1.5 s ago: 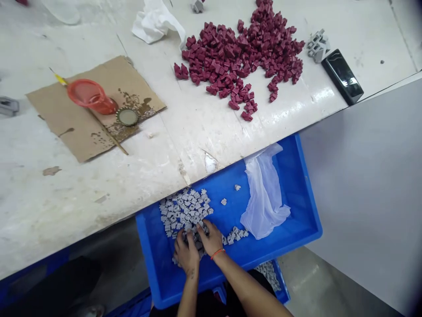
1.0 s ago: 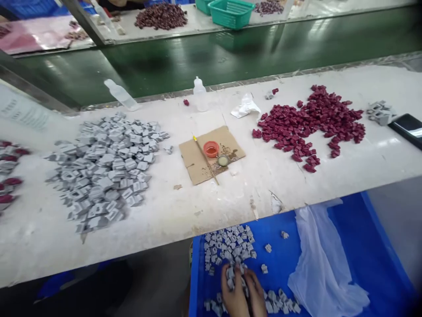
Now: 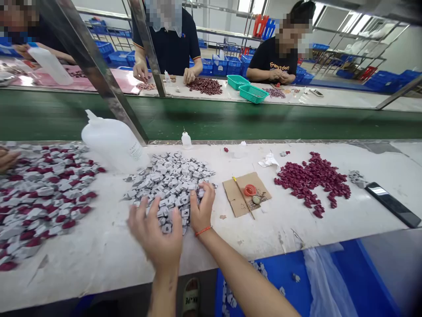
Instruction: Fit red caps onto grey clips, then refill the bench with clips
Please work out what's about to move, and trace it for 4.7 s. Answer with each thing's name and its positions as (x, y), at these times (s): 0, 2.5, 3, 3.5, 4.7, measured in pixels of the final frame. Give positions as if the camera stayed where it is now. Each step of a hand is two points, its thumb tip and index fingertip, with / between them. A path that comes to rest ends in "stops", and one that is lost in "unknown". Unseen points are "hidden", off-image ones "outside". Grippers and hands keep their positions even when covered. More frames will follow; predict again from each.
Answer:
handful of grey clips: hidden outside outside (189, 240) hidden
left hand: (180, 210)/(159, 199) outside/(246, 307) outside (173, 226)/(169, 216) unknown
right hand: (196, 193)/(197, 186) (268, 313)/(264, 313) outside (199, 235)/(195, 227) (293, 270)/(295, 268)

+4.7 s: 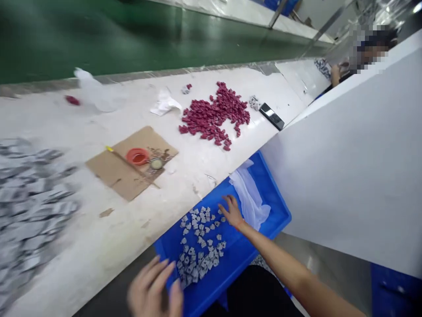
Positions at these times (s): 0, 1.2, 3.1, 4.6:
right hand: (219, 201)/(222, 197) (215, 234)/(217, 232) unknown

